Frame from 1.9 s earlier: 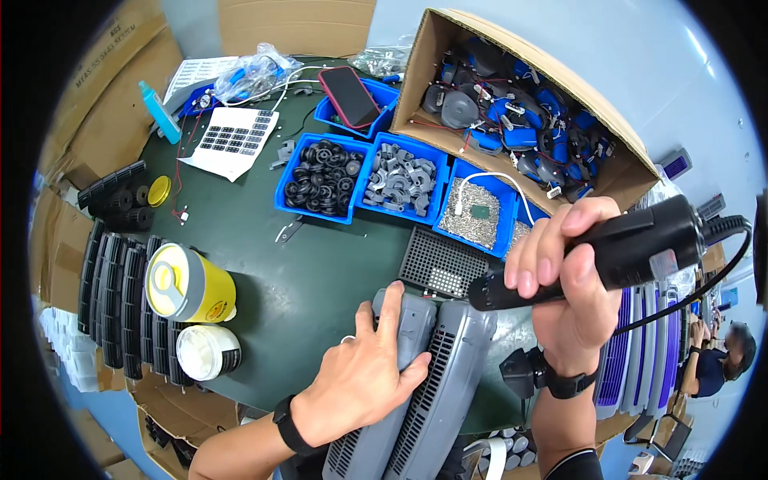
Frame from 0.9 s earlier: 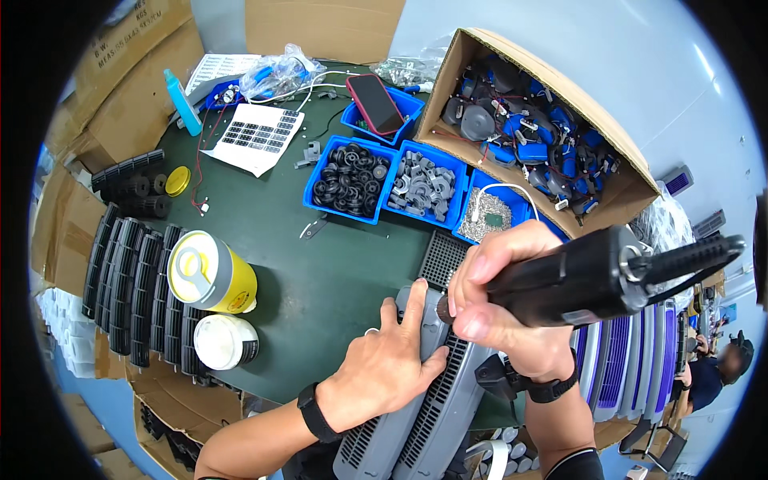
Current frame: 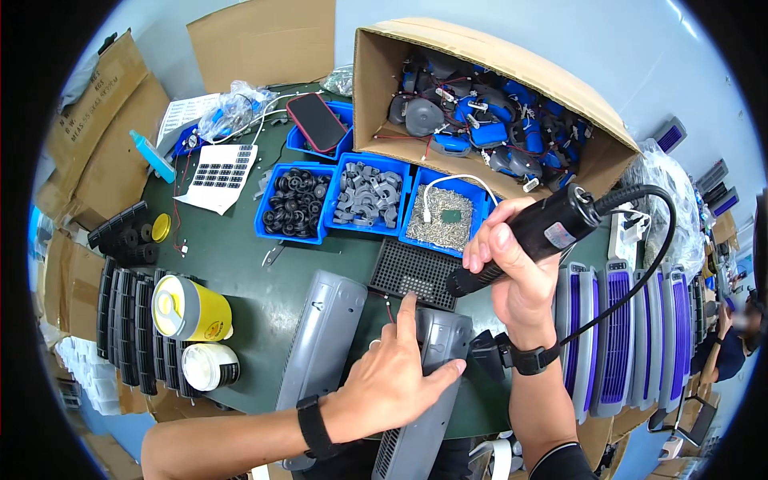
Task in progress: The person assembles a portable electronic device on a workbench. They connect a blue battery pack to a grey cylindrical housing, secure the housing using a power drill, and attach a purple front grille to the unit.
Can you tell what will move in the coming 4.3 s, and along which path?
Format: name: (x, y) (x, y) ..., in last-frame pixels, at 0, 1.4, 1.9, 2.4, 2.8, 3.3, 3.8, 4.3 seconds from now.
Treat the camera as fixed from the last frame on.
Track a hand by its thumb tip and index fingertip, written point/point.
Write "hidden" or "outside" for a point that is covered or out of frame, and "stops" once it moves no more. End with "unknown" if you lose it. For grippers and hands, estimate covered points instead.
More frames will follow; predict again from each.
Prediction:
black electric screwdriver: (528, 240) (539, 245) (521, 249) (525, 246) (530, 244) (518, 224) (496, 241) (553, 233)
grey cylindrical fan housing: (317, 354) (387, 388) (392, 394) (392, 396) (390, 397) (365, 353) (359, 349) (367, 366)
grey cylindrical fan housing: (422, 396) (463, 389) stops
left hand: (458, 368)/(400, 301) (402, 417)/(376, 331) (404, 422)/(380, 337) (406, 425)/(384, 338) (406, 431)/(379, 341) (386, 386)/(349, 297) (379, 379)/(340, 294) (389, 400)/(348, 306)
right hand: (487, 233)/(495, 218) (581, 190)/(556, 200) (551, 191)/(523, 204) (547, 201)/(516, 219) (548, 230)/(516, 232) (478, 220)/(481, 217) (425, 258)/(449, 242) (517, 234)/(519, 218)

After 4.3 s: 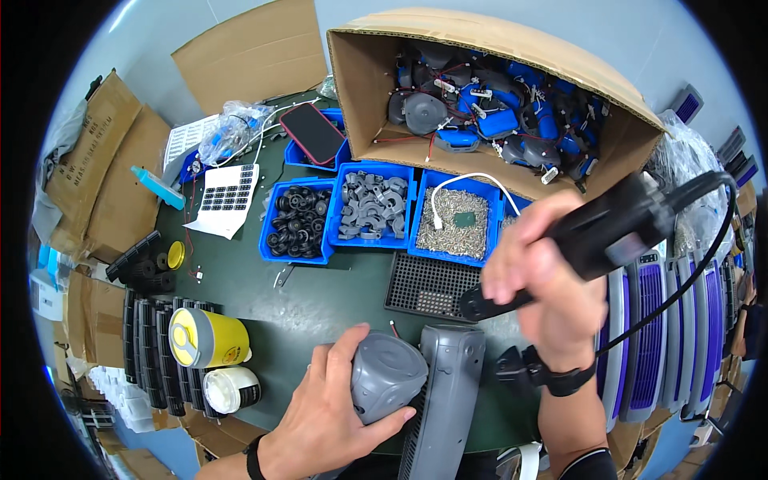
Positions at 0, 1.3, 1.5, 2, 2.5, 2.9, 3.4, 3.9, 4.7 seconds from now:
black electric screwdriver: (570, 250) (545, 265) (584, 251) (557, 259) (562, 251) (525, 240) (490, 257) (491, 264) (534, 259)
grey cylindrical fan housing: (379, 389) (378, 413) (279, 392) (263, 335) (184, 239) stops
grey cylindrical fan housing: (444, 402) (444, 402) (444, 402) (444, 402) (444, 402) (444, 402) (412, 415) (389, 417) (421, 425)
left hand: (405, 419)/(357, 329) (405, 448)/(365, 356) (320, 430)/(219, 287) (252, 303)/(174, 232) (160, 189)/(96, 210) (248, 296)/(178, 257) (438, 376)/(363, 319) (420, 385)/(354, 314) (449, 447)/(416, 364)
right hand: (525, 256)/(531, 232) (591, 199)/(544, 215) (642, 181)/(610, 184) (557, 222)/(533, 217) (547, 213)/(539, 203) (473, 228)/(479, 226) (424, 271)/(450, 259) (415, 281)/(441, 261) (550, 174)/(524, 205)

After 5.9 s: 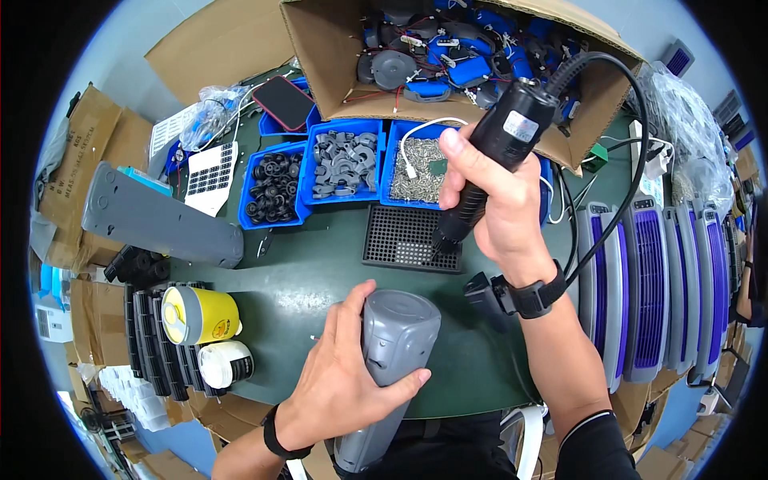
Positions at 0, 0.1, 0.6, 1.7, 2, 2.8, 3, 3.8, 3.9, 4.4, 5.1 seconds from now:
black electric screwdriver: (492, 162) (488, 165) (448, 187) (500, 190) (545, 190) (574, 245) stops
grey cylindrical fan housing: (386, 372) (386, 372) (384, 372) (385, 382) (392, 392) (403, 325) (431, 312) (429, 367) stops
purple grille with grey frame: (594, 294) (594, 294) (594, 294) (594, 294) (594, 294) (594, 294) (594, 294) (598, 314) (489, 378) (539, 353) (583, 366)
left hand: (421, 381)/(362, 286) (421, 379)/(362, 284) (421, 380)/(361, 284) (414, 402)/(367, 305) (416, 416)/(376, 320) (318, 363)/(271, 292) (342, 360)/(314, 298) (305, 404)/(330, 344) (338, 397)/(395, 371) (398, 405)/(443, 389) (332, 373)/(343, 356)
right hand: (447, 136)/(450, 142) (443, 140)/(446, 147) (372, 206)/(396, 195) (480, 101)/(456, 143) (574, 87)/(500, 100) (542, 262)/(571, 210) (590, 345)/(616, 303) (614, 404)/(636, 398) (565, 434)/(571, 435) outside/(443, 374) (451, 455)/(497, 325)

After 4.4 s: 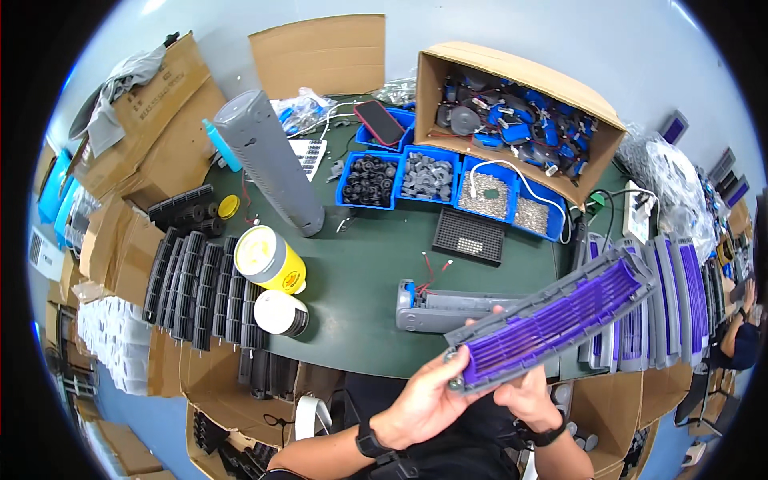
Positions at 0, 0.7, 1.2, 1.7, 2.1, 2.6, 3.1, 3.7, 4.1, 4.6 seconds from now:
purple grille with grey frame: (554, 324) (588, 321) (587, 328) (579, 304) (581, 312) (580, 315) (579, 322) (576, 339) (576, 344) (577, 348)
left hand: (457, 346)/(489, 340) (406, 317)/(418, 303) (451, 325)/(453, 289) (364, 343)/(360, 337) (397, 342)/(399, 333) (410, 331)/(420, 326) (429, 355)/(431, 346) (458, 358)/(451, 330) (462, 363)/(452, 331) (467, 359)/(454, 331)
right hand: (498, 399)/(494, 321) (515, 356)/(532, 284) (495, 367)/(528, 293) (464, 348)/(509, 279) (469, 361)/(509, 289) (481, 362)/(512, 288) (479, 374)/(512, 289) (480, 398)/(519, 293) (472, 406)/(510, 294) (470, 407)/(505, 300)

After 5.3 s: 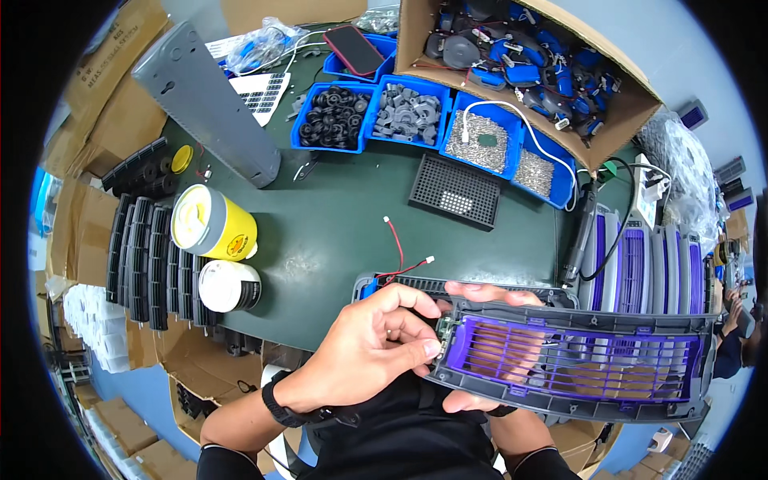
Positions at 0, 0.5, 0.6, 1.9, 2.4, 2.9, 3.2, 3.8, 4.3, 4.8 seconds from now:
purple grille with grey frame: (576, 360) (572, 366) (572, 367) (574, 353) (560, 376) (518, 398) (527, 397) (556, 364) (557, 352) (551, 337)
left hand: (436, 349)/(434, 314) (441, 348)/(429, 309) (442, 350)/(430, 312) (388, 284)/(384, 264) (415, 299)/(417, 298) (416, 321)/(413, 315) (406, 330)/(411, 323) (372, 258)/(374, 245) (375, 282)/(365, 275) (403, 313)/(400, 305)
right hand: (441, 412)/(509, 295) (441, 410)/(512, 300) (441, 410)/(512, 300) (445, 404)/(516, 288) (420, 389)/(507, 291) (397, 376)/(476, 312) (394, 389)/(469, 304) (410, 391)/(478, 282) (414, 392)/(473, 278) (414, 393)/(468, 275)

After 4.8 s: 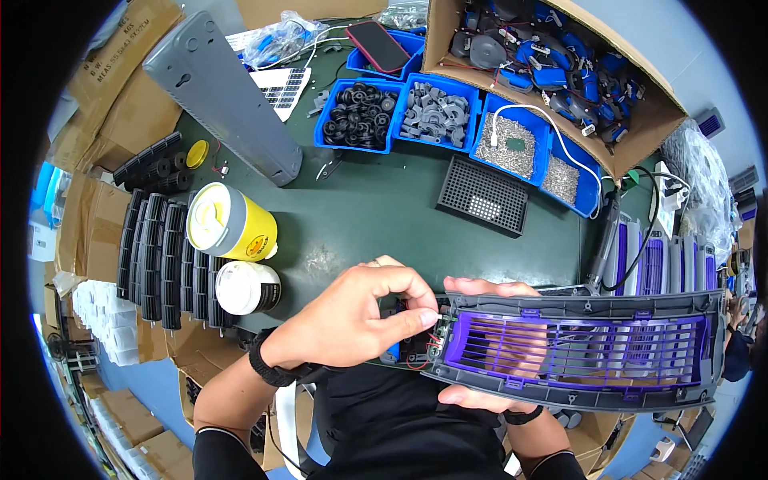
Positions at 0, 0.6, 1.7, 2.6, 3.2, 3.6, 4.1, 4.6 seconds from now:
purple grille with grey frame: (578, 350) (574, 358) (565, 358) (532, 424) (494, 315) (472, 303) (461, 311) (475, 307)
white charging cable: (553, 126) (553, 126) (553, 126) (553, 126) (553, 126) (558, 131) (613, 181) (595, 249)
left hand: (430, 322)/(427, 313) (424, 320)/(432, 321) (412, 304)/(420, 294) (490, 456)/(524, 433) (450, 345)/(480, 307) (499, 325)/(489, 291) (492, 331)/(483, 299) (496, 327)/(487, 291)
right hand: (440, 403)/(500, 286) (440, 418)/(494, 299) (456, 415)/(509, 302) (479, 363)/(485, 320) (603, 295)/(616, 274) (532, 181)/(510, 162) (579, 227)/(577, 213) (576, 321)/(574, 317)

